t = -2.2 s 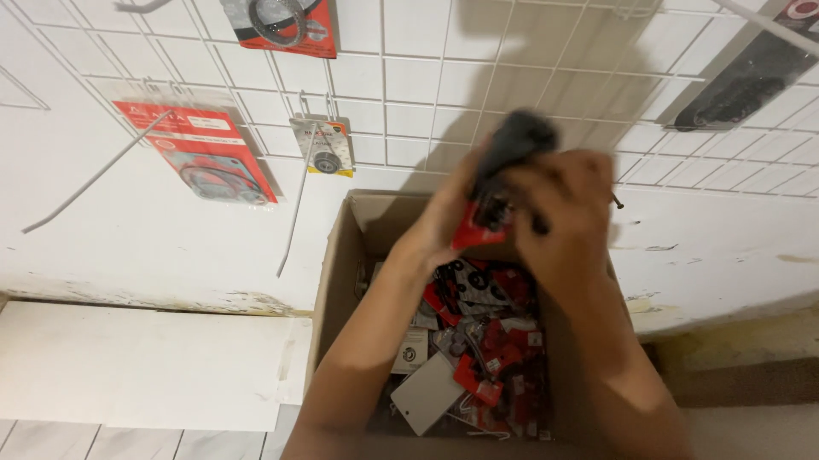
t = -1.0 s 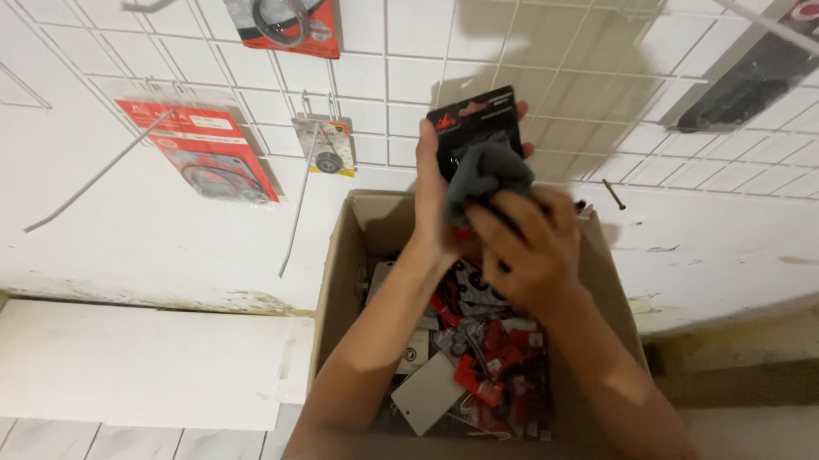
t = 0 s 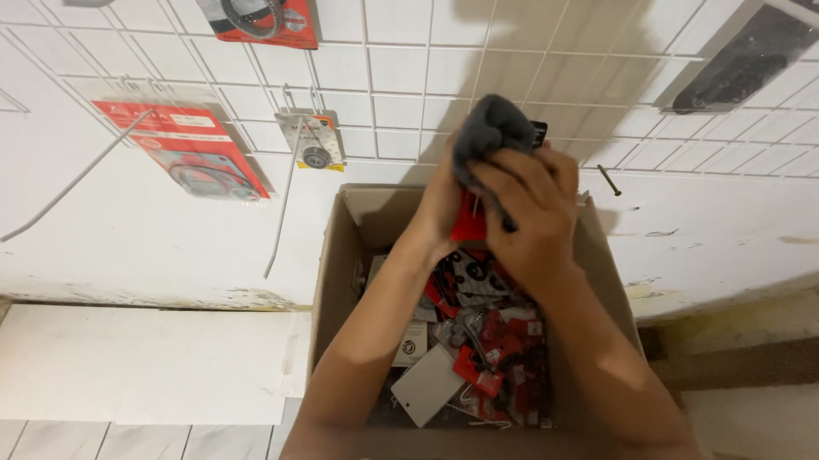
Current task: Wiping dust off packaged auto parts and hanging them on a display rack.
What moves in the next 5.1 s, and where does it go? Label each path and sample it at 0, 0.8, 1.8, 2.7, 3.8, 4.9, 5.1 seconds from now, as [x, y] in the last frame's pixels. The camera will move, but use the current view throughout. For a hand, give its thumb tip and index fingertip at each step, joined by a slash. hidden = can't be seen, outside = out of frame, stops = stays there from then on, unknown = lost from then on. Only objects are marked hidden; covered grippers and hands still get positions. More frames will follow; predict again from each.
black and red auto part package with white back: [496, 181] [466, 148] [513, 172] [504, 162] [495, 160] [486, 158] [454, 143]
dark gray cloth: [494, 143] [516, 155] [582, 123] [502, 151] [471, 171] [473, 168] [513, 141]
left hand: [463, 107]/[508, 124] [395, 84]/[461, 92] [523, 156]/[457, 91] [488, 93]/[508, 77] [442, 117]/[511, 117] [441, 89]/[486, 99] [391, 91]/[458, 79]
right hand: [483, 181]/[472, 172] [498, 182]/[509, 167] [537, 150]/[582, 118] [480, 192]/[496, 170] [467, 217]/[464, 190] [463, 216]/[469, 195] [493, 175]/[502, 151]

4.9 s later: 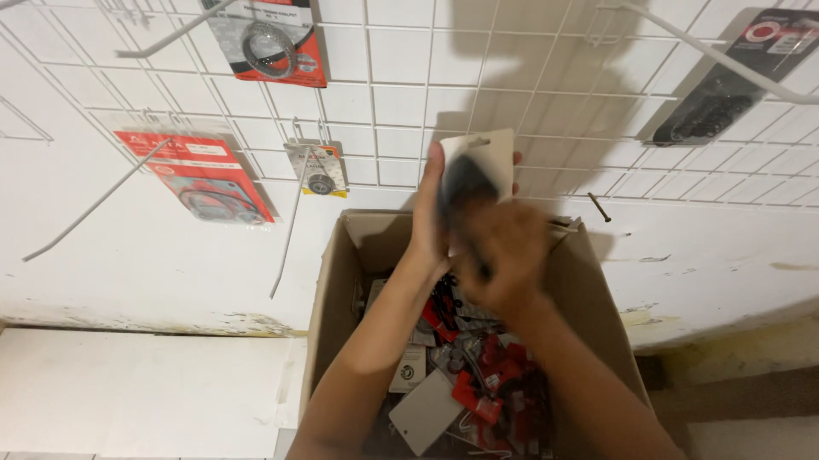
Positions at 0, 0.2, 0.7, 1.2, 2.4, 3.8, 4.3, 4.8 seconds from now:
black and red auto part package with white back: [477, 189] [447, 175] [454, 173] [451, 178] [496, 208] [469, 196] [489, 202] [478, 192]
dark gray cloth: [466, 198] [503, 174] [453, 218] [498, 182] [478, 200] [498, 189] [515, 180] [460, 209]
left hand: [435, 127]/[478, 135] [388, 128]/[451, 117] [377, 144]/[466, 129] [381, 141]/[454, 128] [451, 161]/[498, 176] [438, 148]/[451, 120] [459, 151]/[463, 150] [431, 129]/[490, 148]
right hand: [457, 243]/[463, 223] [485, 204]/[493, 183] [447, 263]/[445, 233] [492, 218]/[495, 198] [471, 246]/[467, 220] [484, 231]/[494, 198] [496, 223]/[508, 173] [454, 260]/[452, 214]

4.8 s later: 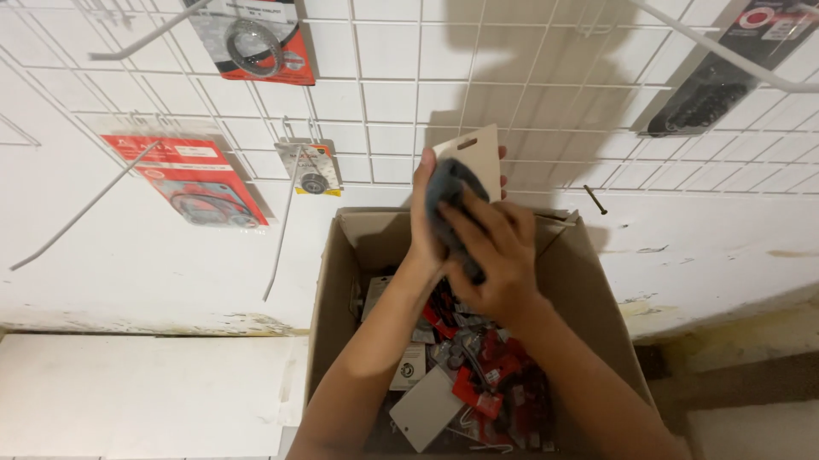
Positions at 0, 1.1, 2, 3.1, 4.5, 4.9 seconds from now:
black and red auto part package with white back: [468, 187] [482, 193] [484, 205] [466, 197] [419, 176] [415, 177]
dark gray cloth: [452, 204] [477, 188] [510, 163] [488, 178] [485, 187] [469, 197]
left hand: [418, 124]/[480, 142] [453, 146]/[481, 136] [448, 160]/[459, 153] [434, 153]/[438, 145] [345, 145]/[412, 126] [347, 150]/[411, 128]
right hand: [447, 256]/[443, 210] [473, 238]/[469, 191] [498, 206]/[507, 159] [479, 227]/[479, 183] [478, 216]/[475, 187] [467, 229]/[460, 200]

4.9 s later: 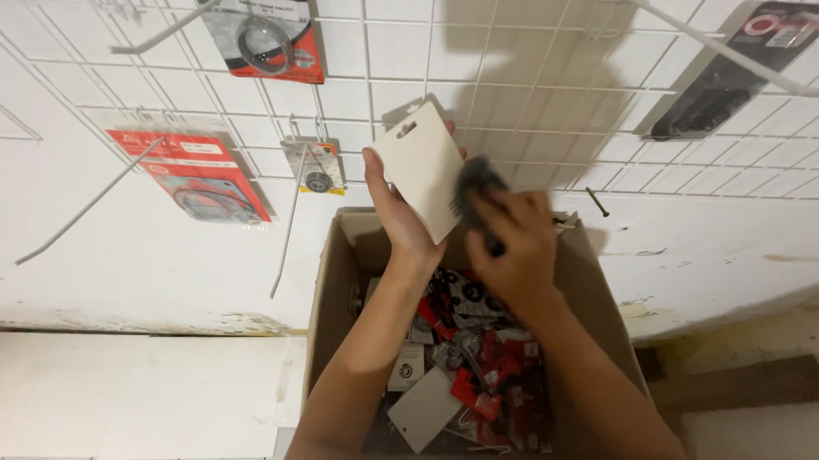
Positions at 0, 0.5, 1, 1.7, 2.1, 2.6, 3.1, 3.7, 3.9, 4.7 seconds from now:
black and red auto part package with white back: [424, 172] [493, 190] [504, 194] [486, 197] [490, 203] [496, 197] [485, 200] [482, 196] [470, 188] [437, 171]
dark gray cloth: [477, 194] [486, 183] [497, 182] [527, 160] [535, 157] [491, 178] [501, 171] [495, 178] [510, 166] [481, 181]
left hand: [356, 144]/[420, 123] [455, 152]/[510, 130] [468, 158]/[518, 136] [437, 160]/[455, 154] [453, 158]/[460, 152] [464, 155]/[489, 142] [454, 158]/[450, 149] [461, 135]/[463, 125] [421, 143]/[460, 135] [366, 128]/[440, 114]
right hand: [475, 226]/[468, 197] [494, 225]/[486, 187] [491, 224]/[494, 184] [513, 200]/[520, 158] [522, 194]/[530, 149] [486, 222]/[483, 179] [501, 215]/[497, 170] [488, 226]/[488, 181] [502, 207]/[505, 162] [481, 226]/[473, 185]

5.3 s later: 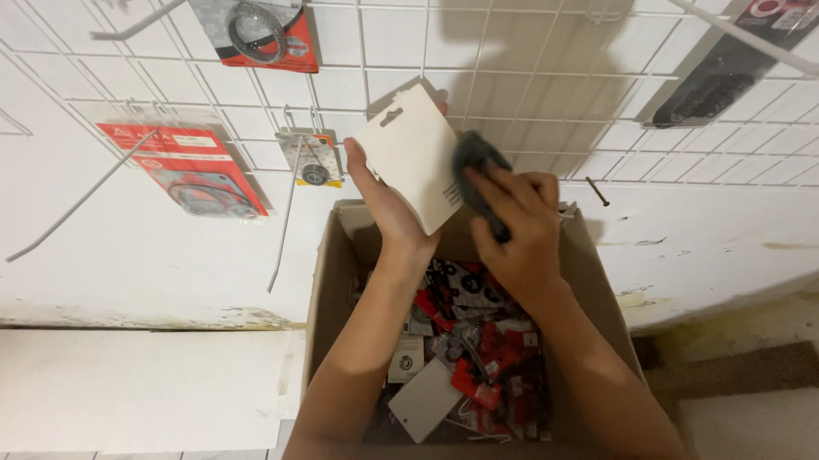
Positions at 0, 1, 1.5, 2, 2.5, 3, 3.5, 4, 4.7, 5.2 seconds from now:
black and red auto part package with white back: [413, 158] [460, 178] [453, 166] [460, 170] [460, 172] [454, 169] [467, 184] [484, 179] [489, 184] [483, 185]
dark gray cloth: [477, 175] [462, 186] [451, 197] [449, 203] [460, 197] [461, 191] [498, 168] [510, 168] [531, 156] [511, 138]
left hand: [336, 126]/[405, 103] [422, 143]/[478, 132] [409, 133]/[485, 131] [409, 105]/[474, 113] [402, 120]/[474, 123] [412, 118]/[454, 113] [437, 117]/[441, 126] [464, 128]/[490, 108] [486, 155]/[462, 121] [581, 286]/[593, 182]
right hand: [474, 212]/[468, 174] [471, 226]/[457, 190] [454, 237]/[444, 200] [449, 247]/[443, 206] [460, 237]/[452, 195] [463, 235]/[457, 192] [491, 207]/[494, 164] [467, 213]/[506, 153] [516, 184]/[523, 165] [506, 191]/[520, 173]

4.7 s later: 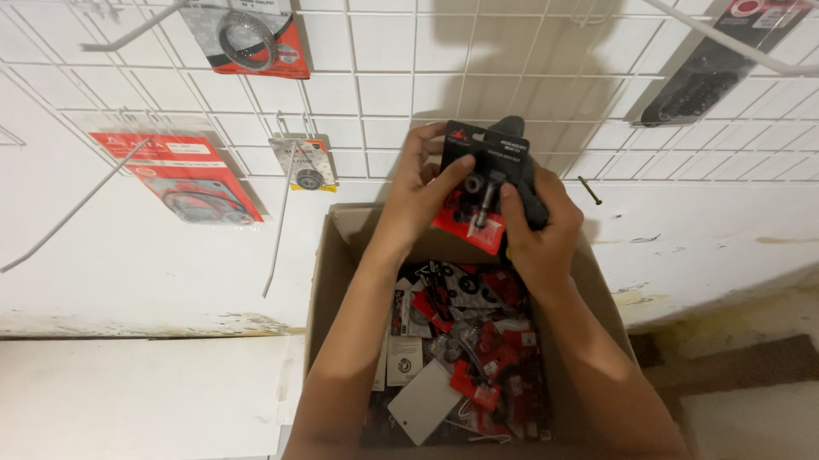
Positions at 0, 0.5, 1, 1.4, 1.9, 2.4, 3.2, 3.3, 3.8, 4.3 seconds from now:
black and red auto part package with white back: [479, 188] [473, 189] [471, 195] [460, 176] [564, 249] [494, 179] [455, 166] [450, 164] [525, 198] [489, 183]
dark gray cloth: [518, 160] [499, 143] [515, 167] [530, 158] [512, 165] [515, 153] [476, 183] [467, 187] [550, 146] [484, 182]
left hand: [475, 160]/[451, 128] [572, 286]/[578, 183] [440, 139]/[442, 123] [443, 133]/[455, 98] [594, 242]/[636, 236] [545, 204]/[503, 132] [449, 161]/[452, 109] [422, 134]/[445, 103] [568, 248]/[532, 141] [440, 145]/[499, 140]
right hand: [504, 188]/[511, 169] [496, 194]/[509, 177] [495, 189]/[506, 164] [524, 161]/[537, 143] [508, 188]/[509, 169] [506, 178]/[515, 142] [466, 215]/[477, 180] [457, 214]/[462, 184] [538, 159]/[547, 141] [465, 216]/[474, 189]

